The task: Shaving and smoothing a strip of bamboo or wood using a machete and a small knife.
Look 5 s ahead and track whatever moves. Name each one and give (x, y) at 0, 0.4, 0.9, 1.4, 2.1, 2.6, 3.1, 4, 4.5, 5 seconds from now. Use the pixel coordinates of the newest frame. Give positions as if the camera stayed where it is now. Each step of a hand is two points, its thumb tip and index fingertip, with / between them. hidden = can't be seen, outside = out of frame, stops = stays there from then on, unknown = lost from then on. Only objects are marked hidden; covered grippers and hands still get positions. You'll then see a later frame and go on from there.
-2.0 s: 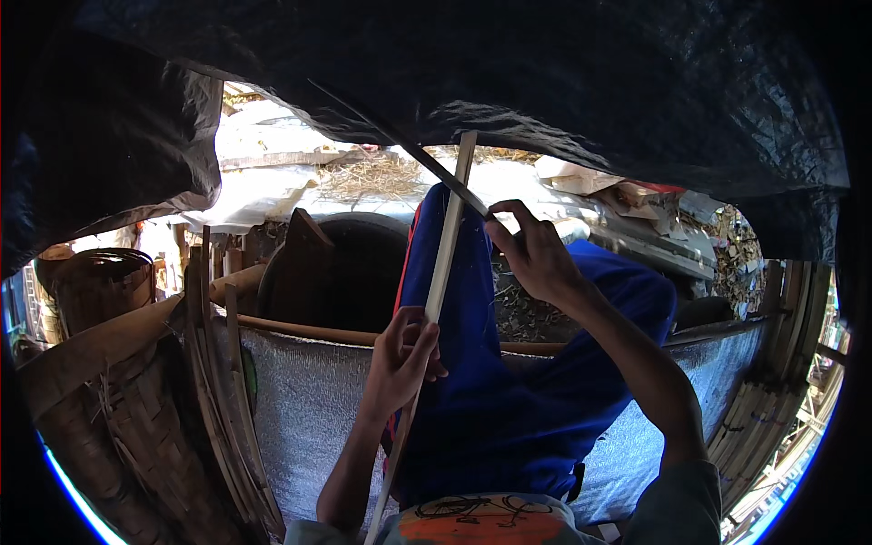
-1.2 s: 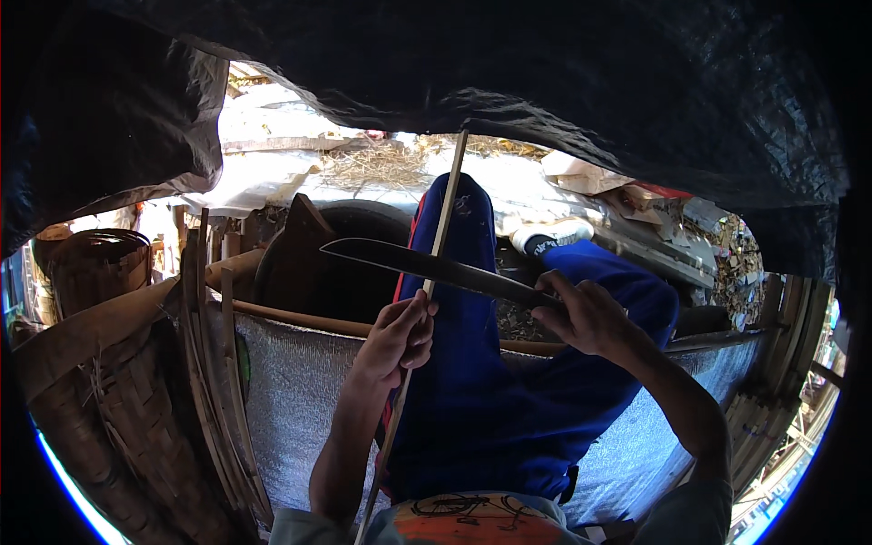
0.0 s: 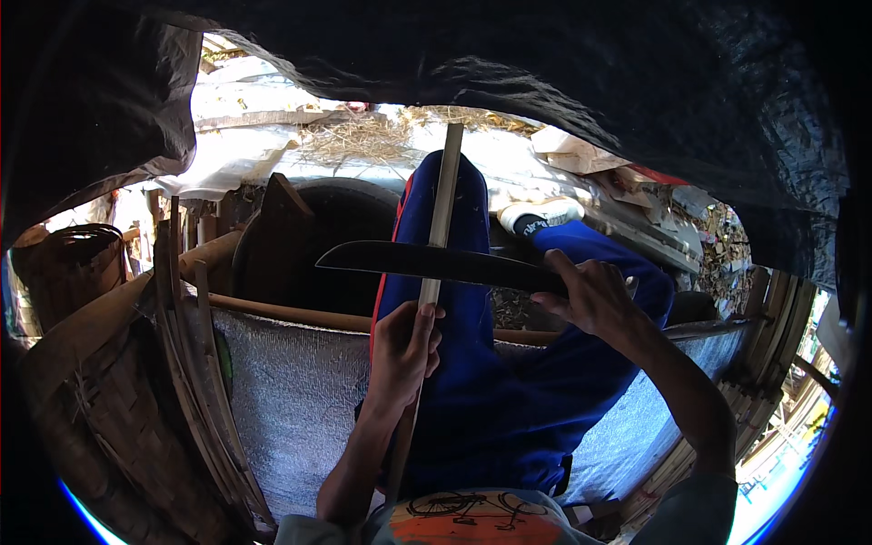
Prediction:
dark-bladed machete: (470, 267) (498, 152) (473, 287) (469, 266) (482, 277) (493, 211) (474, 264) (479, 275) (482, 220) (505, 175)
long pale bamboo strip: (428, 300) (440, 306) (438, 304) (426, 297) (444, 302) (446, 300) (433, 298) (443, 301) (447, 318) (429, 257)
left hand: (432, 303)/(446, 320) (443, 307)/(457, 324) (444, 310)/(454, 319) (433, 305)/(444, 313) (452, 310)/(462, 319) (451, 308)/(461, 311) (439, 307)/(448, 313) (446, 307)/(458, 315) (450, 328)/(454, 331) (430, 253)/(449, 277)
right hand: (531, 300)/(552, 265) (563, 217)/(581, 184) (533, 323)/(555, 281) (516, 290)/(543, 247) (536, 312)/(555, 261) (573, 281)/(586, 239) (526, 296)/(546, 245) (544, 321)/(564, 272) (525, 260)/(553, 223) (567, 253)/(574, 225)

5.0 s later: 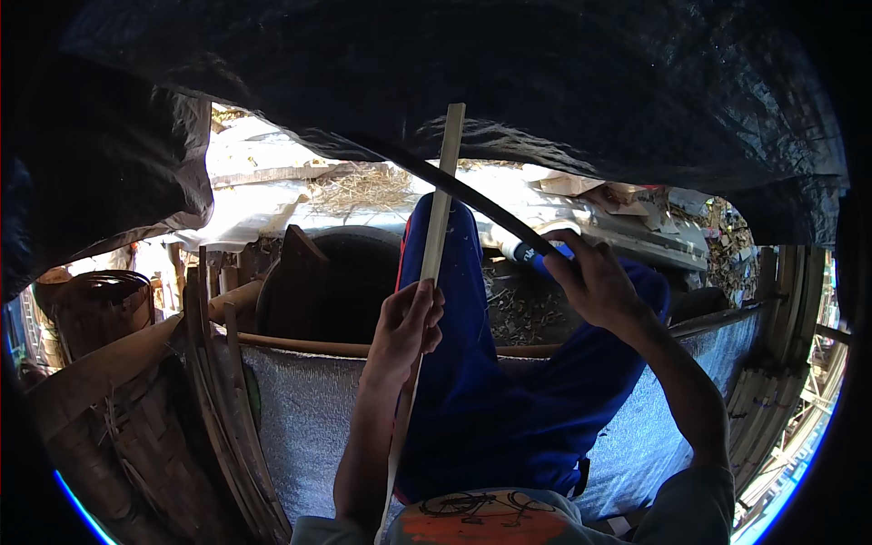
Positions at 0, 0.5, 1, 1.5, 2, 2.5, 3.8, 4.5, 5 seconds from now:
dark-bladed machete: (484, 206) (453, 225) (472, 118) (509, 173) (480, 180) (489, 220) (453, 284) (452, 312) (458, 253)
long pale bamboo strip: (426, 283) (421, 282) (425, 297) (422, 303) (435, 313) (432, 299) (430, 303) (430, 295) (431, 290)
left hand: (427, 280)/(446, 300) (411, 276)/(431, 288) (418, 349)/(429, 348) (415, 331)/(426, 328) (437, 340)/(434, 325) (415, 329)/(441, 343) (417, 336)/(438, 347) unknown
right hand: (546, 265)/(551, 239) (506, 274)/(516, 260) (442, 177)/(452, 194) (502, 263)/(506, 263) (446, 236)/(460, 252) (543, 283)/(538, 286) (507, 319)/(530, 301) (507, 329)/(532, 311) (505, 292)/(531, 275)

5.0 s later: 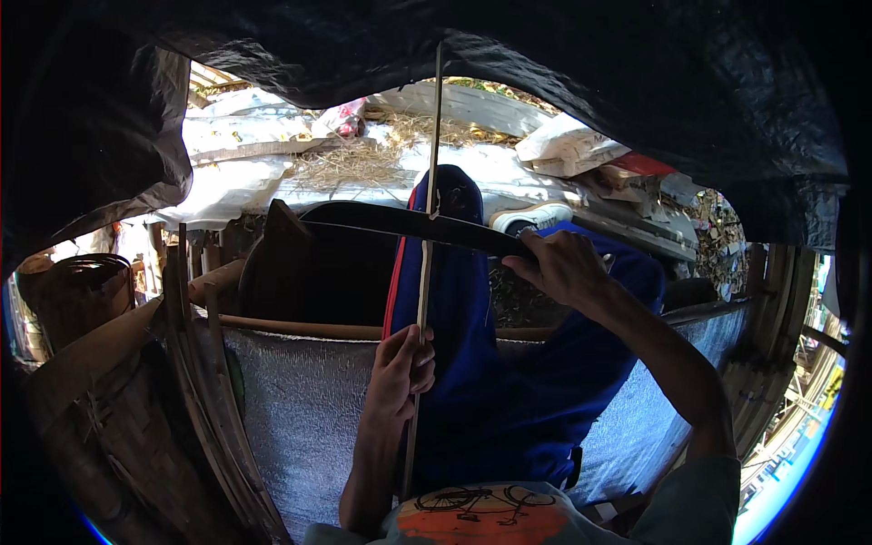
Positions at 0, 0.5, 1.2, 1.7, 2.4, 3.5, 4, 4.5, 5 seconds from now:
dark-bladed machete: (454, 232) (452, 196) (449, 224) (461, 169) (465, 286) (462, 283) (483, 164) (460, 294) (458, 296)
left hand: (412, 325)/(433, 336) (413, 335)/(435, 345) (410, 325)/(430, 332) (415, 341)/(439, 350) (417, 351)/(422, 354) (419, 350)/(433, 365) (428, 352)/(437, 368) (421, 355)/(432, 367) (419, 343)/(433, 356)
right hand: (503, 273)/(528, 257) (507, 233)/(532, 226) (507, 259)/(530, 252) (517, 210)/(534, 208) (530, 313)/(548, 297) (534, 311)/(540, 289) (537, 211)/(551, 198) (519, 306)/(536, 283) (516, 323)/(541, 302)

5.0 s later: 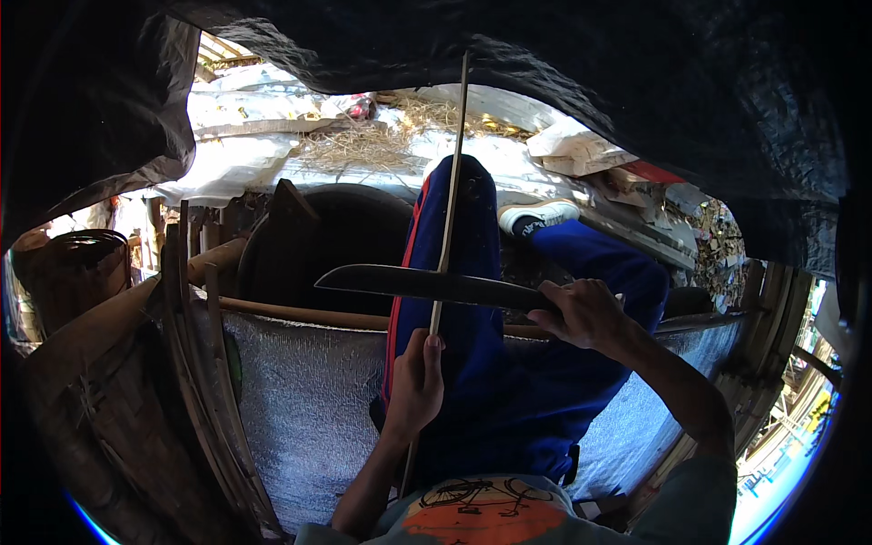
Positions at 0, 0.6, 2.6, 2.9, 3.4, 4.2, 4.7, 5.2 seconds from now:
dark-bladed machete: (469, 289) (492, 216) (463, 152) (487, 197) (496, 189) (533, 92) (509, 130) (506, 87)
long pale bamboo strip: (444, 263) (454, 276) (444, 274) (438, 273) (448, 275) (447, 265) (456, 256) (429, 277)
left hand: (429, 335)/(440, 348) (441, 339)/(447, 353) (441, 300)/(428, 287) (440, 287)/(438, 266) (446, 300)/(446, 276) (443, 293)/(444, 271) (456, 269)/(450, 240) (391, 372)/(415, 395)
right hand: (526, 320)/(551, 300) (547, 273)/(567, 261) (448, 241)/(462, 252) (537, 264)/(541, 262) (549, 237)/(561, 225) (566, 130)/(577, 137) (477, 185)/(479, 216) (470, 125)/(477, 150)

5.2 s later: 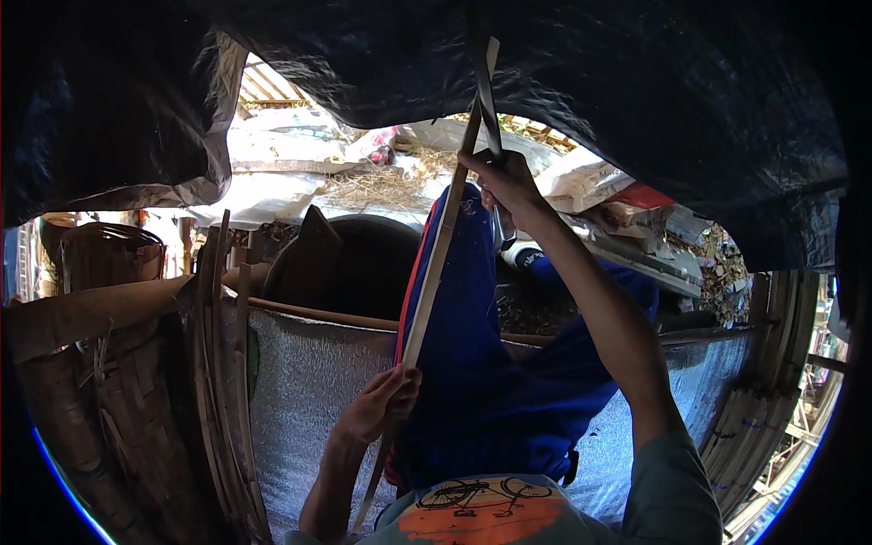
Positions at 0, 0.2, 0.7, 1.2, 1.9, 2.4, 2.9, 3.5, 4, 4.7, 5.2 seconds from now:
dark-bladed machete: (492, 125) (513, 161) (472, 296) (492, 230) (470, 319) (466, 312) (484, 228) (473, 284) (464, 315) (463, 311) (457, 313)
long pale bamboo strip: (432, 277) (430, 277) (447, 268) (455, 276) (450, 272) (452, 271) (451, 267) (447, 261) (448, 267) (447, 268) (452, 284)
left hand: (397, 364)/(417, 387) (413, 346)/(421, 361) (433, 318)/(453, 325) (447, 333)/(457, 344) (434, 327)/(453, 339) (430, 325)/(451, 333) (430, 327)/(450, 334) (431, 322)/(449, 332) (433, 324)/(451, 333) (430, 321)/(448, 327) (421, 351)/(430, 383)
right hand: (464, 155)/(473, 177) (516, 191)/(504, 222) (534, 331)/(546, 327) (530, 278)/(551, 272) (522, 337)/(543, 321) (524, 330)/(541, 322) (536, 264)/(552, 266) (519, 306)/(542, 297) (513, 338)/(541, 326) (505, 342)/(534, 332) (506, 343)/(530, 337)

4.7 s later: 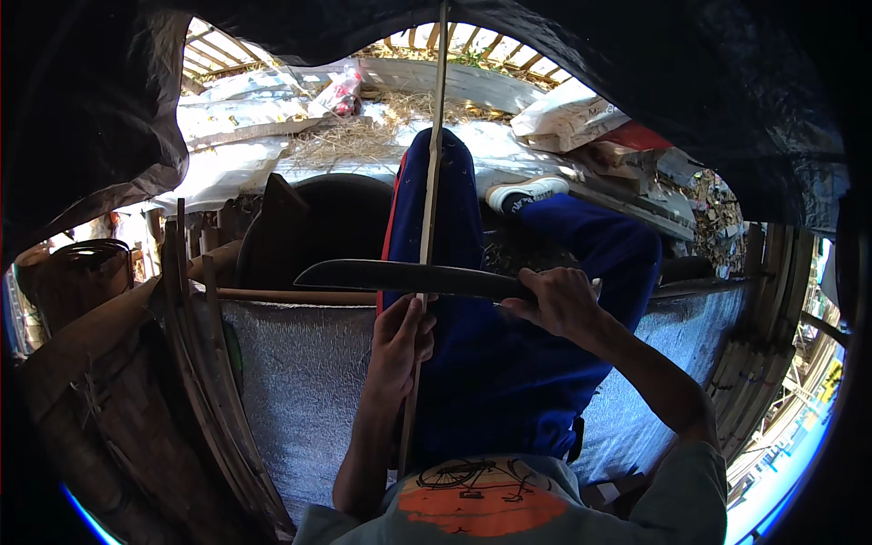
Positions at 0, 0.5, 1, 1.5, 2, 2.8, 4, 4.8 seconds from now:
dark-bladed machete: (450, 279) (443, 283) (445, 335) (446, 327) (437, 356) (441, 314) (449, 286) (453, 304)
long pale bamboo strip: (428, 234) (435, 253) (439, 249) (438, 248) (437, 252) (435, 247) (430, 246) (432, 240)
left hand: (414, 298)/(435, 302) (407, 332)/(421, 367) (413, 337)/(429, 369) (416, 339)/(427, 367) (411, 340)/(424, 368) stops
right hand: (500, 313)/(531, 297) (501, 314)/(527, 303) (503, 346)/(524, 319) (496, 352)/(522, 323) (500, 360)/(526, 336) (492, 342)/(520, 321) (502, 312)/(529, 298) (502, 329)/(530, 309)

